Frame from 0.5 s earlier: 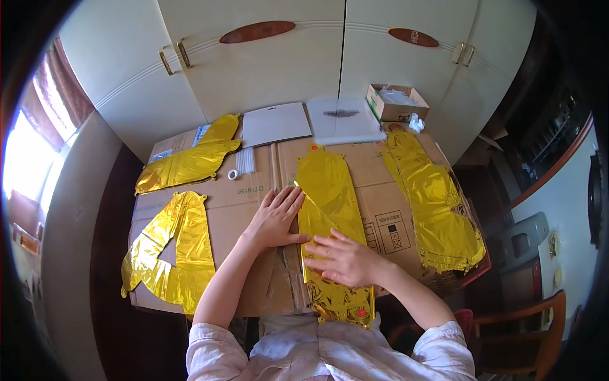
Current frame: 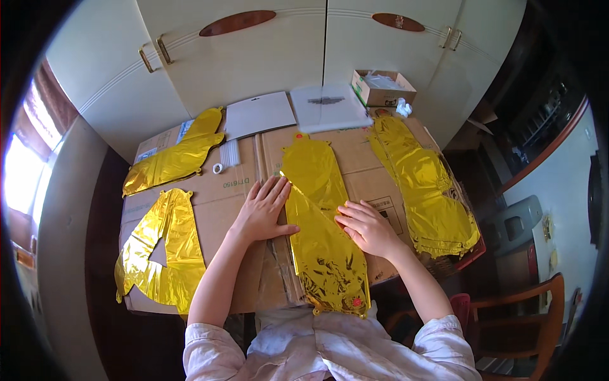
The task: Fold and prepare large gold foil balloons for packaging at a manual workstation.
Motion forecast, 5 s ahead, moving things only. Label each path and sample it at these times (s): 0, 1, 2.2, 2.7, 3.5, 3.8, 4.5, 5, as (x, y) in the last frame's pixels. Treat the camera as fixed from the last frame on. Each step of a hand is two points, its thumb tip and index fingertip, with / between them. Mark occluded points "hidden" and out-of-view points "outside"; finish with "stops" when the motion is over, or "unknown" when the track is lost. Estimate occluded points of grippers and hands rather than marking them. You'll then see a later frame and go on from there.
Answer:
left hand: (297, 229)/(287, 181) (285, 266)/(288, 235) (286, 289)/(295, 261) (287, 293)/(297, 269) (306, 257)/(307, 220) (302, 247)/(294, 201) (297, 215)/(282, 174) (311, 225)/(306, 184)
right hand: (346, 229)/(339, 218) (330, 246)/(319, 232) (332, 247)/(321, 238) (332, 246)/(321, 238) (332, 246)/(322, 237) (333, 246)/(321, 237) (332, 246)/(320, 234) (341, 209)/(336, 190)

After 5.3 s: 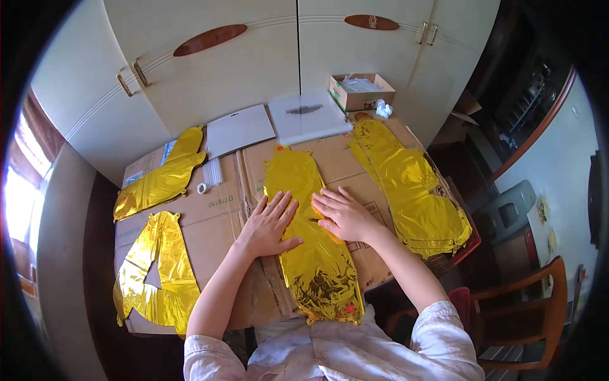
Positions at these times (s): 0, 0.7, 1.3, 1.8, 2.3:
left hand: (301, 240)/(294, 199) (313, 225)/(307, 193) (319, 191)/(317, 174) (319, 197)/(316, 171) unknown
right hand: (321, 222)/(314, 200) (322, 221)/(315, 200) (320, 222)/(314, 202) (326, 233)/(317, 215) (333, 220)/(328, 208)

